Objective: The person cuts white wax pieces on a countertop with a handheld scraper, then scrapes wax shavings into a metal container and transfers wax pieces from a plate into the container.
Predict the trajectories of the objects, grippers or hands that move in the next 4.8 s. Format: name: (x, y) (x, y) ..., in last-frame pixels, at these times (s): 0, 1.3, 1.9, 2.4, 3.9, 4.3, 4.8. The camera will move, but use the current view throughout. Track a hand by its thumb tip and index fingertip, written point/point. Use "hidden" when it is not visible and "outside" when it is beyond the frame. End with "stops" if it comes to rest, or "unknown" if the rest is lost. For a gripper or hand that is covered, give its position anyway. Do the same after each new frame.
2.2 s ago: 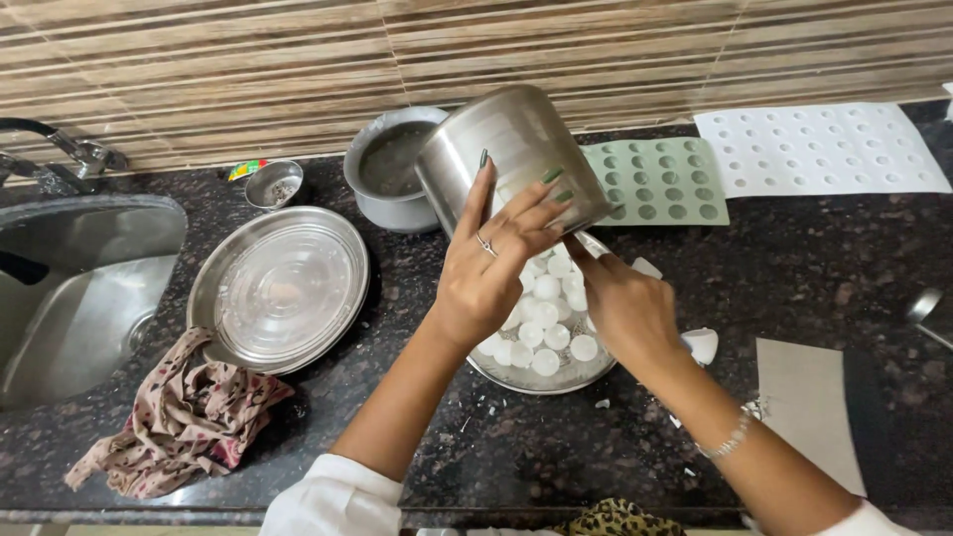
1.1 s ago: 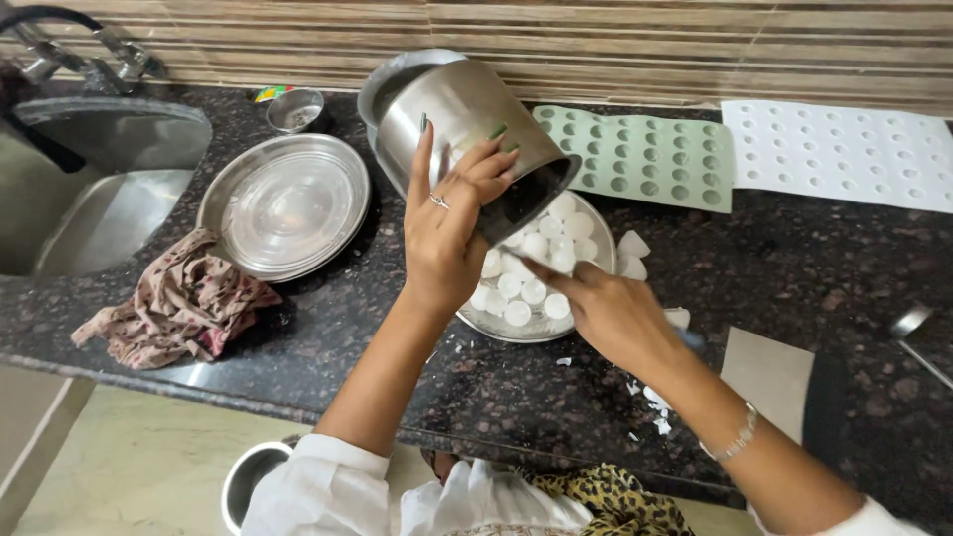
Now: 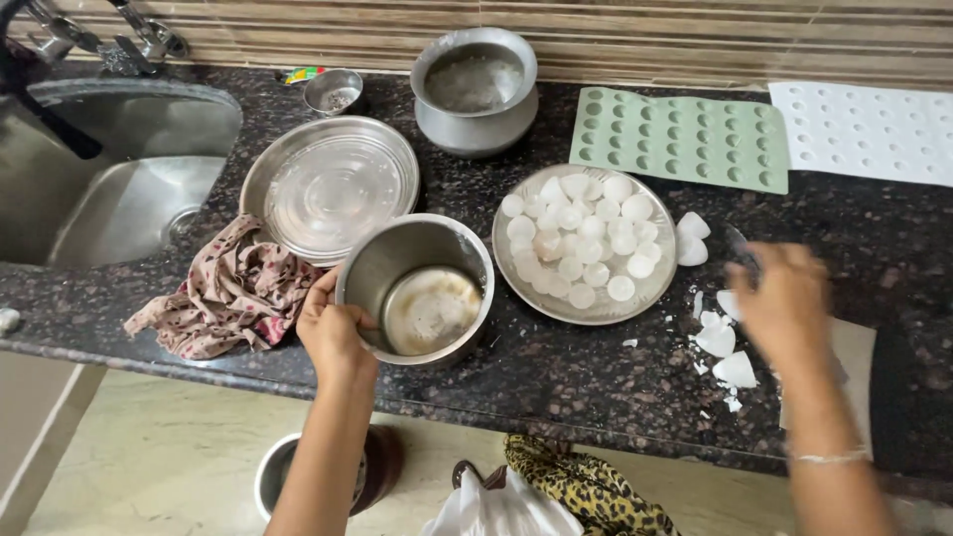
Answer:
straight-sided steel container: (417, 290) (431, 284) (414, 284) (401, 275) stops
blue-handled knife: (746, 261) (744, 300) stops
handful of white wax pieces: hidden hidden (523, 259) (523, 267) (523, 261) (520, 262) (548, 233)
left hand: (357, 308)/(347, 265) (357, 281)/(365, 261) (341, 282)/(351, 260) (308, 339)/(305, 297) (345, 337)/(343, 313) stops
right hand: (719, 277)/(740, 252) (398, 284)/(412, 278) (585, 223)/(572, 219) (509, 236)/(490, 221) (497, 263)/(493, 233) (502, 269)/(495, 249) (535, 196)/(520, 194)

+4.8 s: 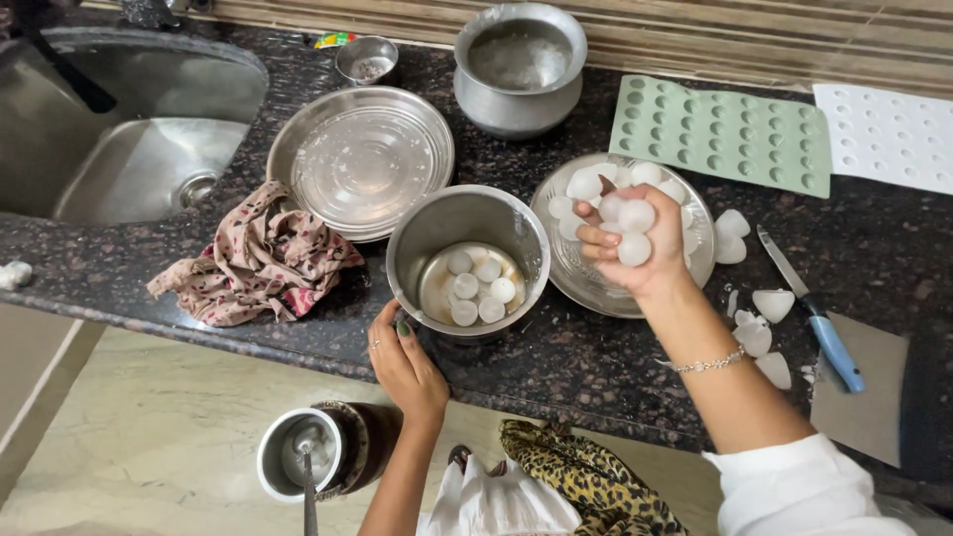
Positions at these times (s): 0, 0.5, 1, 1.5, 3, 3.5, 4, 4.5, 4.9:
handful of white wax pieces: (628, 228) (473, 254) (453, 275) (453, 275) (453, 275) (453, 275) (453, 275) (453, 275) hidden
handful of white wax pieces: hidden hidden hidden hidden (583, 242) (619, 201) (580, 247) (517, 230) (468, 290)
left hand: (402, 326)/(398, 300) (405, 321)/(403, 296) (408, 322)/(399, 298) (410, 326)/(399, 301) (406, 319)/(400, 298) (410, 319)/(402, 297) (416, 317)/(410, 294) stops
right hand: (620, 187)/(601, 182) (455, 222)/(449, 229) (634, 162)/(623, 153) (585, 238)/(583, 225) (576, 278)/(564, 248) (607, 203)/(601, 203) (576, 288)/(562, 243) (505, 254)/(487, 205) (632, 181)/(613, 165)

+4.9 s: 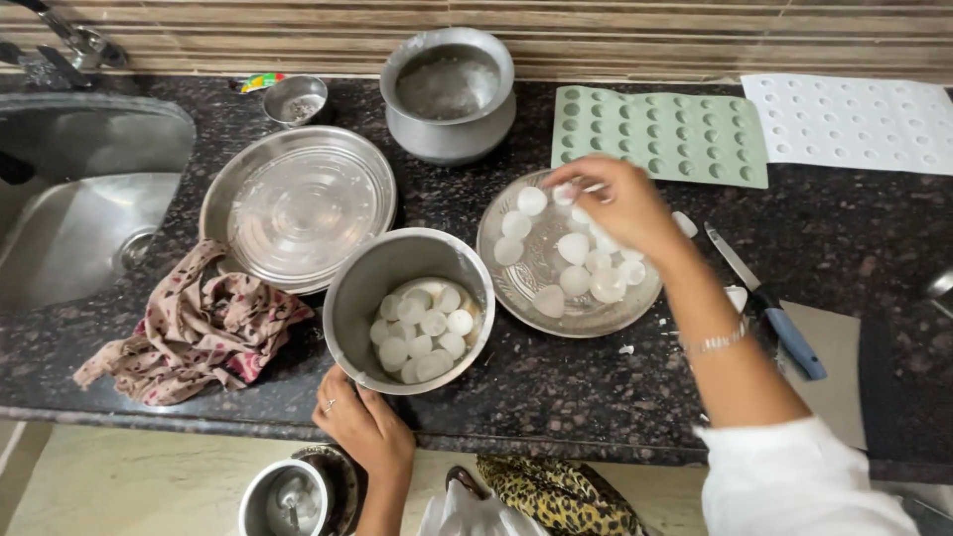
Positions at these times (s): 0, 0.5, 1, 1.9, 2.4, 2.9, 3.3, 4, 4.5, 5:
handful of white wax pieces: (567, 197) (570, 214) (569, 199) (644, 233) (643, 264) (423, 308) stops
large round wax piece: (608, 287) (608, 287) (608, 287) (608, 287) (608, 287) (608, 287) (608, 287) (608, 287) (604, 263) (606, 269)
left hand: (366, 380)/(355, 360) (361, 377)/(350, 359) (366, 376)/(355, 356) (392, 369)/(365, 354) stops
right hand: (553, 213)/(533, 200) (578, 226)/(564, 207) (554, 215)/(552, 193) (621, 252)/(615, 223) (630, 290)/(624, 267) (521, 258)/(502, 224) (591, 294)/(569, 277) (536, 253)/(523, 242) (601, 253)/(588, 248) (622, 268)/(601, 250)

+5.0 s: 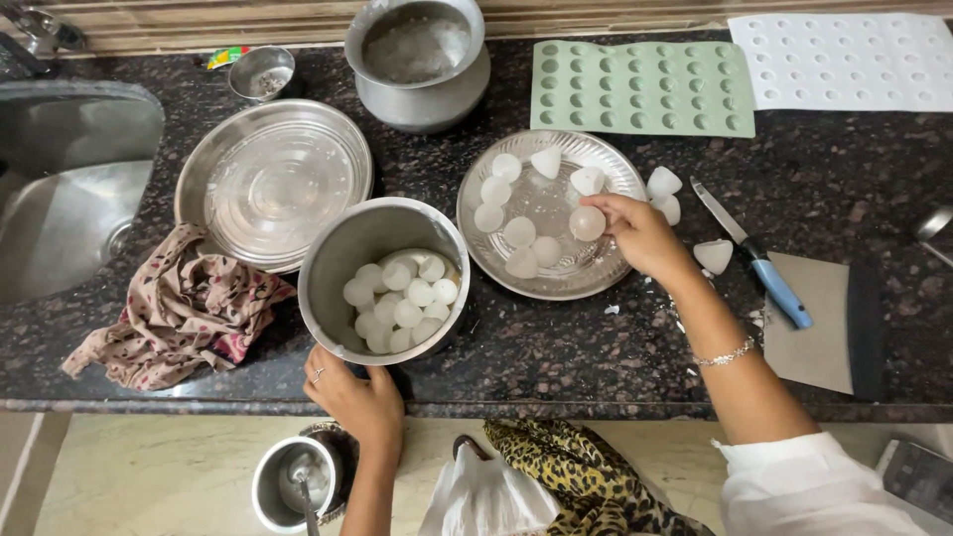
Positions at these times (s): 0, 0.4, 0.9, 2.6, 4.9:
blue-handled knife: (752, 252) (752, 252) (752, 252) (752, 252) (893, 256)
large round wax piece: (587, 223) (575, 224) (567, 299) (498, 323) (498, 323)
left hand: (371, 348)/(333, 328) (368, 363)/(339, 347) (528, 306)/(527, 304) (469, 329)/(479, 329) unknown
right hand: (606, 220)/(583, 203) (564, 248)/(564, 203) (559, 327)/(549, 266) (479, 248)/(478, 168) (750, 240)/(760, 210)

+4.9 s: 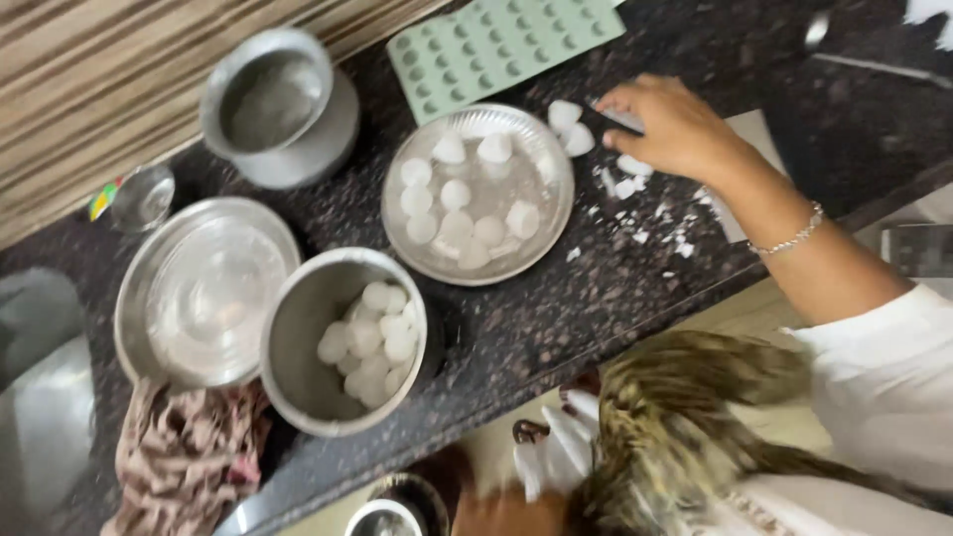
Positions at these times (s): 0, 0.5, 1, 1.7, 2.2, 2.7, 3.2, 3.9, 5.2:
blue-handled knife: (627, 122) (827, 109) stops
embossed steel plate: (478, 194) (478, 194) (478, 194) (478, 194) (478, 194) (478, 194) (478, 194) (493, 181) (235, 95)
pair of white wax cones: (569, 127) (592, 130) (626, 124) (516, 170) stops
right hand: (598, 143)/(596, 110) (616, 150)/(599, 104) (614, 150)/(604, 111) (621, 157)/(609, 128) (603, 147)/(588, 134) (661, 238)/(629, 206) (673, 216)/(657, 194) (571, 183)/(575, 181) (364, 101)/(366, 112)

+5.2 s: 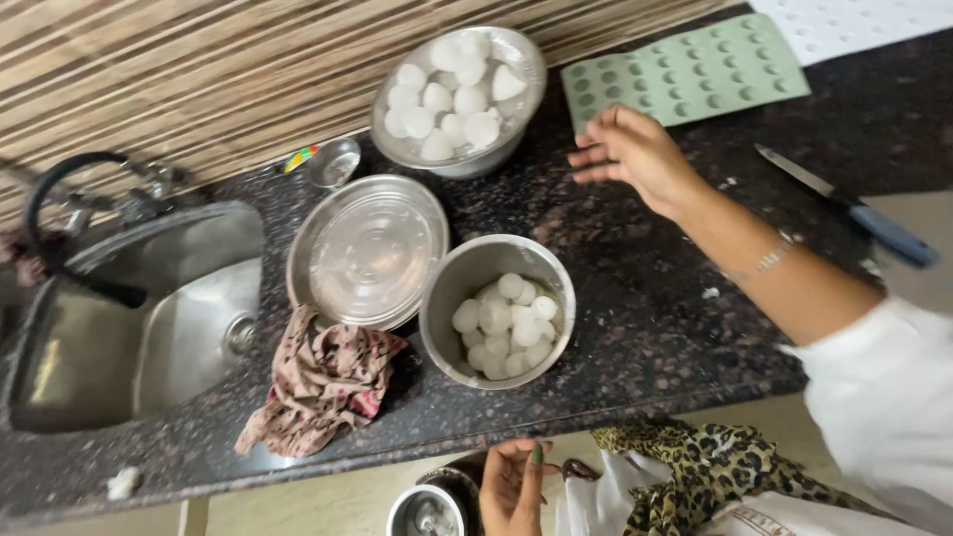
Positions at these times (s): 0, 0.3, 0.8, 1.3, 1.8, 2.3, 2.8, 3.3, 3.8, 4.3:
blue-handled knife: (846, 203) (846, 203) (846, 203) (798, 231) (865, 245) (692, 210) (429, 243) (357, 233) stops
metal scraper with black grip: (916, 253) (916, 253) (916, 253) (916, 253) (916, 253) (916, 253) (916, 253) (920, 315) outside (808, 297)
left hand: (536, 453)/(536, 447) (568, 454)/(563, 443) (694, 427)/(688, 407) (699, 399)/(701, 376) (667, 405)/(663, 386) (579, 433)/(586, 417) (492, 486)/(494, 471) (565, 482)/(568, 472) (649, 426)/(673, 427) (356, 372)/(371, 356)
right hand: (598, 125)/(593, 134) (840, 254)/(827, 248) (830, 324)/(891, 280) (918, 278)/(929, 250) outside (751, 241)/(734, 199) (495, 262)/(481, 233) (882, 286)/(952, 256) outside (871, 282)/(902, 265)

